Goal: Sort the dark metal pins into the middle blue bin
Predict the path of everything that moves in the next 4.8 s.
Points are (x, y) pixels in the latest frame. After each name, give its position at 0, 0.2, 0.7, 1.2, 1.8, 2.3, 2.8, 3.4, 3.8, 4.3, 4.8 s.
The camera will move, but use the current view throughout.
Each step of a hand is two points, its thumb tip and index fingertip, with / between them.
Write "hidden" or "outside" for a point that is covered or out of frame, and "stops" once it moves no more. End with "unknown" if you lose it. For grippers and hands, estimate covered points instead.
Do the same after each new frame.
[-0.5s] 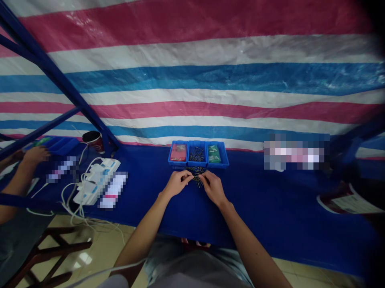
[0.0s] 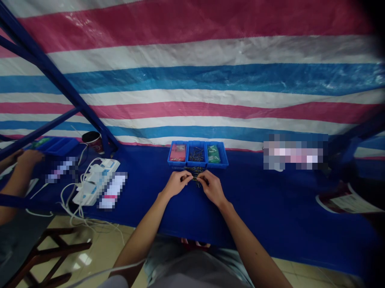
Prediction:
dark metal pin: (195, 178) (195, 178) (197, 176) (205, 163) hidden hidden hidden hidden hidden hidden hidden
left hand: (193, 177)/(192, 178) (193, 177)/(193, 178) (193, 177)/(193, 178) (191, 175)/(191, 176) (197, 187)/(197, 185) (198, 187)/(196, 185) (196, 182)/(197, 181) (193, 178)/(194, 179) (196, 181)/(196, 182) stops
right hand: (199, 177)/(198, 180) (199, 177)/(198, 180) (200, 176)/(199, 179) (207, 163)/(205, 163) (212, 172)/(209, 172) (208, 173)/(206, 173) (207, 173)/(205, 173) (196, 182)/(196, 181) (196, 182)/(195, 180) (199, 182)/(195, 182) (198, 181)/(197, 181)

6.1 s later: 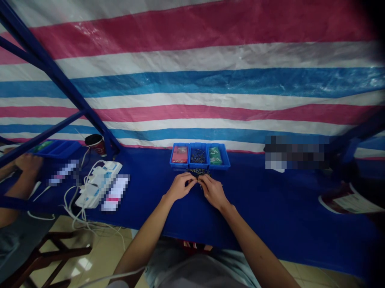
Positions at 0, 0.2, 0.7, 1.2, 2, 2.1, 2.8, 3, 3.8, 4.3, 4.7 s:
dark metal pin: (198, 179) (198, 179) (199, 180) (200, 179) (199, 180) (199, 180) (198, 179) (199, 179) (208, 166) hidden hidden
left hand: (197, 181)/(197, 184) (197, 180)/(197, 184) (197, 180)/(198, 183) (195, 179)/(196, 182) (196, 179)/(197, 183) (196, 179)/(196, 183) (196, 179)/(196, 182) (196, 179)/(196, 181) (195, 180)/(195, 180) (200, 188)/(202, 185) (200, 187)/(200, 187)
right hand: (201, 182)/(198, 181) (200, 181)/(197, 181) (201, 181)/(203, 188) (205, 178)/(204, 182) (201, 180)/(204, 188) (202, 180)/(205, 190) (202, 180)/(201, 183) (203, 179)/(201, 182) (210, 168)/(207, 166) (207, 174)/(204, 173) (206, 175)/(203, 175)

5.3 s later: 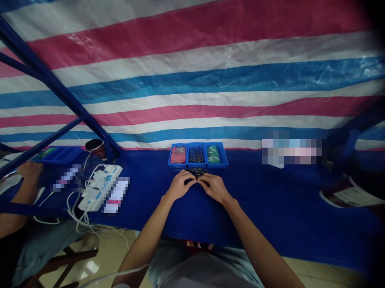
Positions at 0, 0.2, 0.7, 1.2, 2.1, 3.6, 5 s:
right hand: (199, 181)/(197, 183) (201, 179)/(198, 180) (199, 180)/(195, 180) (199, 179)/(196, 182) (198, 181)/(194, 177) (200, 177)/(205, 187) (199, 177)/(203, 185)

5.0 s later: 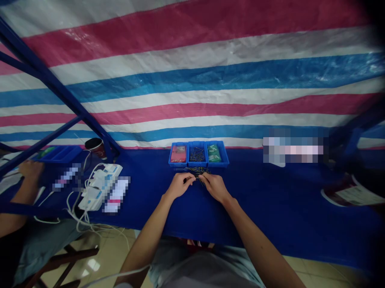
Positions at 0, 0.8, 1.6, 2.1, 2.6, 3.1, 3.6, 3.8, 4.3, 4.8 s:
dark metal pin: (198, 178) (198, 178) (205, 168) (201, 163) hidden hidden hidden hidden hidden hidden
right hand: (200, 176)/(203, 184) (201, 176)/(206, 186) (209, 169)/(205, 170) (204, 165)/(202, 165) (201, 175)/(199, 175) (199, 178)/(197, 179) (198, 180)/(196, 181) (199, 179)/(196, 180) stops

